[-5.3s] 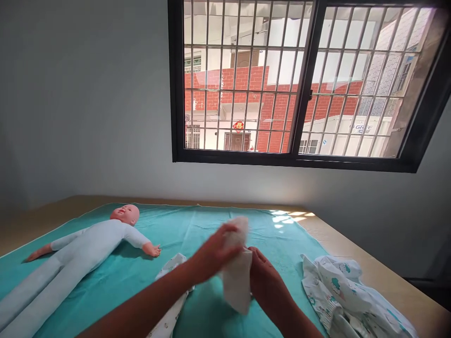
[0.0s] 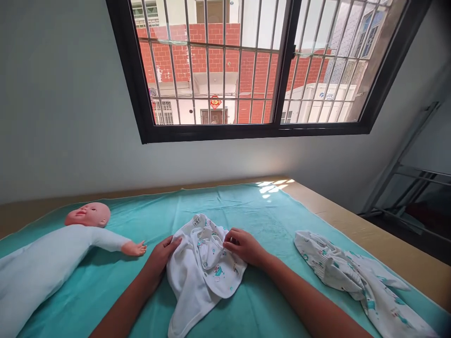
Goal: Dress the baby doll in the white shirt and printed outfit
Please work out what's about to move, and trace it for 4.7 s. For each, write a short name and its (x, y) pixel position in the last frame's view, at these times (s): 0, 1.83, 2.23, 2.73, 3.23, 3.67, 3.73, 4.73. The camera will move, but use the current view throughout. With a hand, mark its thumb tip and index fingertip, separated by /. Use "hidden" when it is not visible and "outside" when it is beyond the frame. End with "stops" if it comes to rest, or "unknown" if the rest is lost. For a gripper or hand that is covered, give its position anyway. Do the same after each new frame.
white baby shirt with printed sleeves: (203, 266) (210, 264) (215, 263) (216, 262) (215, 252) (215, 256) (215, 256) (217, 253)
left hand: (184, 238)/(188, 238) (173, 217)/(170, 223) (208, 239)/(211, 233) (216, 231)/(216, 222) (198, 216)/(202, 213) (228, 238)/(225, 226) (228, 238)/(225, 225) (222, 232)/(221, 225)

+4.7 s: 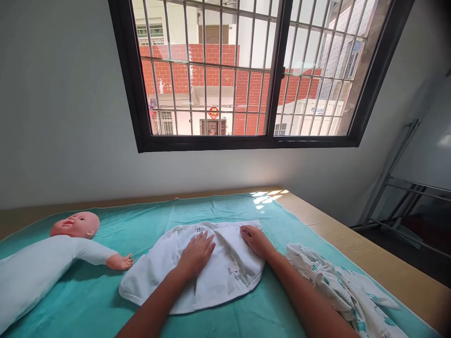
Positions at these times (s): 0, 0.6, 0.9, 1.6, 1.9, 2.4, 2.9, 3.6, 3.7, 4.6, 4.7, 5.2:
white baby shirt with printed sleeves: (208, 268) (200, 264) (200, 264) (200, 264) (198, 257) (195, 262) (193, 266) (187, 270) (188, 268) (188, 268) (188, 268) (192, 267)
left hand: (213, 245)/(213, 237) (198, 236)/(198, 228) (196, 240)/(198, 231) (144, 308)/(157, 301) (136, 292)/(150, 291) (130, 295)/(139, 301) (133, 272)/(136, 262) (122, 256)/(122, 262) (115, 244)/(114, 251) (153, 304)/(162, 300) (150, 303)/(162, 299) (142, 312)/(149, 312)
right hand: (244, 232)/(239, 234) (205, 266)/(203, 250) (192, 288)/(189, 262) (195, 325)/(190, 282) (182, 277)/(178, 266) (159, 305)/(150, 287) (168, 243)/(163, 247) (172, 240)/(168, 241) (171, 243)/(167, 236) (182, 233)/(179, 230) (186, 227)/(184, 220) (186, 221)/(186, 224)

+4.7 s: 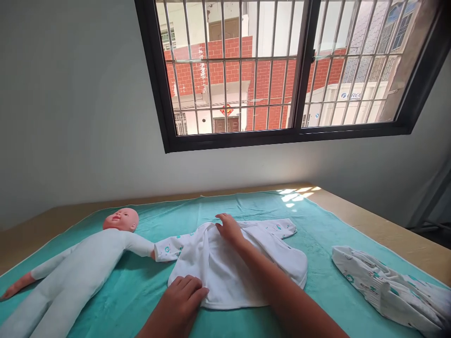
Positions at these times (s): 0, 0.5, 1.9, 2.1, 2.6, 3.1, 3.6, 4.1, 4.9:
left hand: (199, 297)/(209, 294) (191, 305)/(198, 305) (228, 231)/(219, 222) (228, 231)/(221, 223) (229, 234)/(224, 227) (231, 234)/(225, 225) stops
right hand: (217, 224)/(214, 218) (216, 218)/(216, 221) (239, 233)/(239, 221) (240, 233)/(240, 223) (239, 235)/(237, 227) (236, 235)/(237, 224) (232, 235)/(232, 222) (233, 233)/(237, 221) (232, 233)/(230, 222)

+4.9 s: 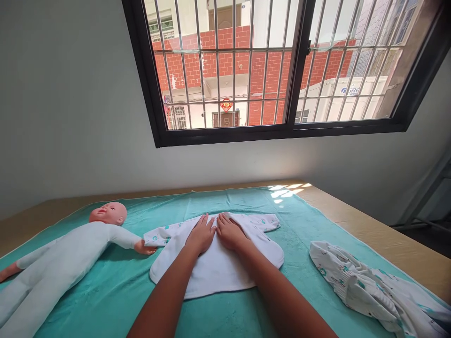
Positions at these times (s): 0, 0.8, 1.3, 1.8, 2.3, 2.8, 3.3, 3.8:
left hand: (215, 227)/(214, 219) (219, 260)/(219, 243) (201, 310)/(211, 278) (202, 337)/(213, 300) (188, 241)/(195, 240) (207, 204)/(206, 199) (204, 201)/(202, 197) (204, 201)/(202, 196)
right hand: (217, 228)/(216, 218) (218, 267)/(221, 245) outside/(231, 286) (292, 335)/(281, 287) (306, 295)/(295, 261) (240, 199)/(242, 194) (249, 195)/(250, 190) (272, 193)/(275, 191)

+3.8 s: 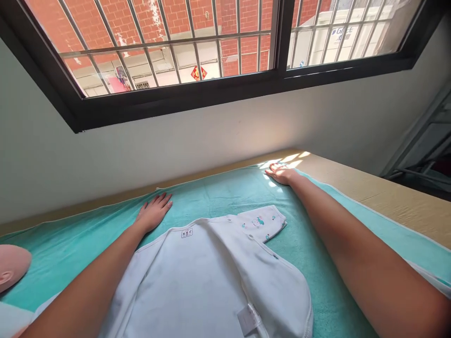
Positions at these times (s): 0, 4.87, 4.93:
baby doll: (8, 305) hidden (215, 226)
left hand: (171, 202)/(170, 194) (132, 326)/(147, 278) (137, 321)/(148, 274)

